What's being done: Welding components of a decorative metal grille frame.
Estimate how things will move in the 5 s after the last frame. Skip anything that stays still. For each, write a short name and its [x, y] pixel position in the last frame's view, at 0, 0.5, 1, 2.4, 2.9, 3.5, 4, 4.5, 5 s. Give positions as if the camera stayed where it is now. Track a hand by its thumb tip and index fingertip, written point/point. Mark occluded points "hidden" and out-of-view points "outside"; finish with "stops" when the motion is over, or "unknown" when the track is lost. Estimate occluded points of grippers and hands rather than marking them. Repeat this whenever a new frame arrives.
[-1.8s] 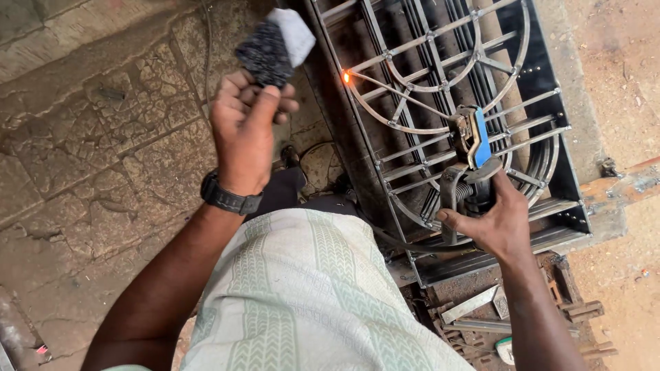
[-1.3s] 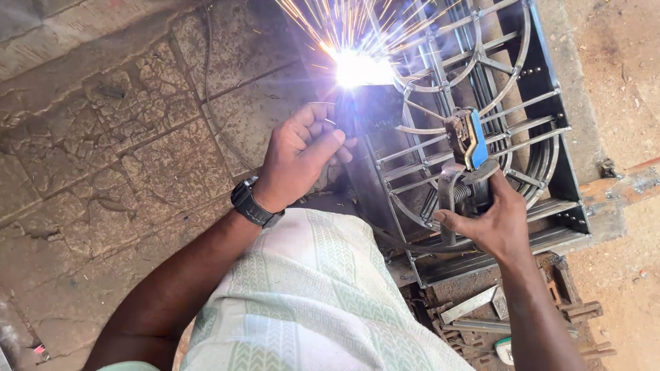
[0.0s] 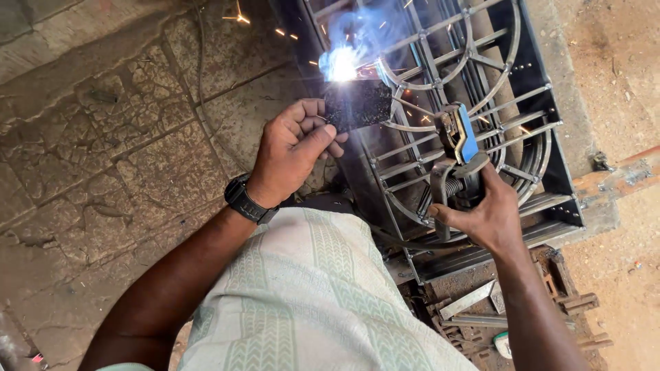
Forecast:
dark welding filter glass: [358, 105] [343, 67] [329, 25] outside outside [521, 8] [511, 15] [511, 17] [509, 20]
blue and black electrode holder with rod: [460, 161] [561, 213] [552, 291] [445, 127] [428, 124] [421, 125] stops
left hand: [329, 127]/[332, 110] [321, 93]/[323, 77] [306, 48]/[309, 37] outside outside outside outside outside outside
right hand: [434, 208]/[461, 157] [547, 226]/[534, 207] [526, 287]/[543, 273] [421, 104]/[435, 120] [402, 97]/[419, 117] [396, 99]/[414, 119] stops

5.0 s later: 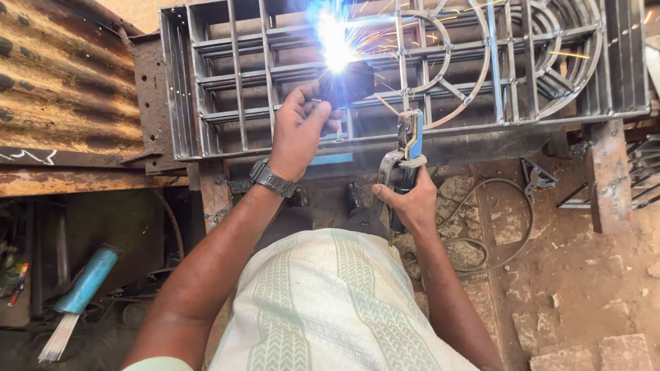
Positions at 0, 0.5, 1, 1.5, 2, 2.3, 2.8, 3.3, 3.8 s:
dark welding filter glass: [346, 85] [249, 52] [179, 40] [264, 29] [273, 28] [274, 27] [274, 29] [199, 30] [279, 52]
blue and black electrode holder with rod: [407, 165] [390, 132] [331, 53] [324, 56] [325, 57] [325, 57] [325, 59] [341, 83] [338, 101]
left hand: [326, 104]/[326, 91] [253, 80]/[244, 69] [197, 72]/[183, 62] [246, 68]/[241, 44] [256, 64]/[254, 41] [257, 64]/[255, 43] [257, 65]/[252, 42] [209, 64]/[197, 53] [254, 79]/[254, 62]
right hand: [374, 186]/[399, 159] [355, 156]/[380, 136] [300, 88]/[328, 57] [296, 90]/[320, 56] [298, 92]/[318, 58] [297, 94]/[317, 61] [297, 96]/[320, 59] [311, 114]/[335, 86] [309, 133]/[334, 103]

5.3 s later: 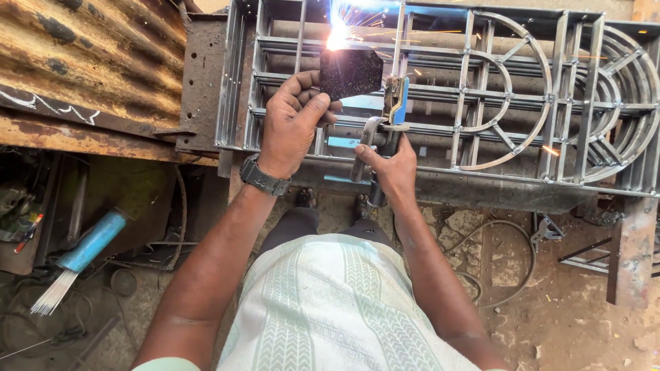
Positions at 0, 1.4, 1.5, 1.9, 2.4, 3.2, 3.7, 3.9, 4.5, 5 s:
dark welding filter glass: [351, 73] [350, 99] [350, 100] [350, 107] [356, 106] [285, 87] [353, 122] stops
blue and black electrode holder with rod: [389, 130] [387, 161] [387, 162] [384, 163] [397, 163] [396, 188] stops
left hand: [325, 95]/[327, 77] [328, 122]/[329, 104] [328, 122]/[329, 105] [328, 128]/[329, 111] [333, 127]/[334, 109] [286, 108]/[282, 95] [330, 141]/[332, 124] stops
right hand: [358, 147]/[378, 134] [357, 184]/[380, 159] [356, 185]/[379, 159] [354, 185]/[379, 157] [367, 182]/[390, 158] [364, 207]/[392, 181] stops

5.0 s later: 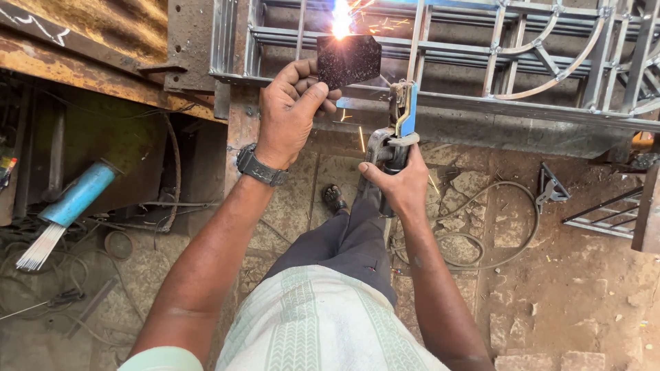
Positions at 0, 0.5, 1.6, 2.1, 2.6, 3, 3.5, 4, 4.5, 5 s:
dark welding filter glass: [349, 61] [349, 63] [329, 90] [335, 88] [333, 90] [310, 63] [247, 6] [367, 0] [388, 2] outside
blue and black electrode holder with rod: [399, 140] [397, 140] [395, 168] [398, 167] [396, 169] [444, 149] [375, 34] [376, 14] [369, 6] outside
left hand: [322, 84]/[325, 65] [322, 87]/[325, 69] [304, 114]/[307, 97] [309, 112]/[311, 95] [309, 114]/[313, 95] [294, 91]/[291, 75] [248, 44]/[244, 29] [323, 40]/[331, 7] [346, 39]/[355, 11] [342, 32]/[353, 3]
right hand: [362, 164]/[390, 136] [363, 163]/[390, 135] [365, 203]/[392, 163] [367, 201]/[394, 162] [367, 204]/[394, 162] [406, 167]/[429, 142] [371, 75]/[405, 14] [373, 77]/[391, 65] [370, 75]/[380, 58] [376, 72]/[391, 57]

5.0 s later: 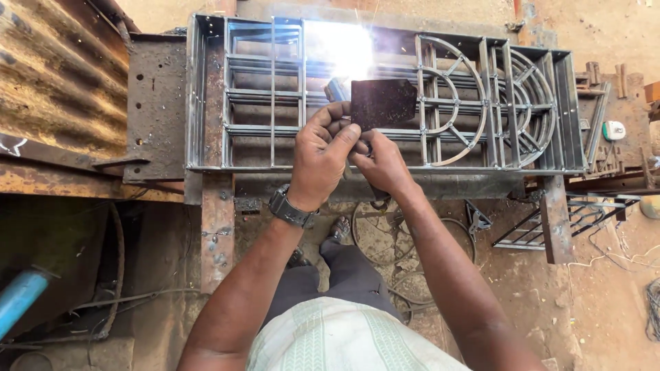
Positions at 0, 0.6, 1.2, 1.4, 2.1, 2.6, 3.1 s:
dark welding filter glass: [383, 103] [383, 106] [348, 97] [294, 99] [374, 141] [342, 123] [353, 136]
blue and black electrode holder with rod: [341, 97] [341, 96] [357, 140] [355, 175] [361, 190] [391, 182] [360, 195]
left hand: [354, 127]/[358, 108] [354, 129]/[357, 109] [329, 126]/[327, 109] [291, 128]/[283, 115] [347, 161]/[353, 144] [322, 148]/[322, 133] [328, 158]/[330, 142]
right hand: [352, 153]/[360, 141] [351, 154]/[356, 138] [354, 169]/[369, 130] [357, 206]/[375, 160] [359, 217]/[375, 171] [389, 212]/[398, 172] [365, 224]/[375, 176]

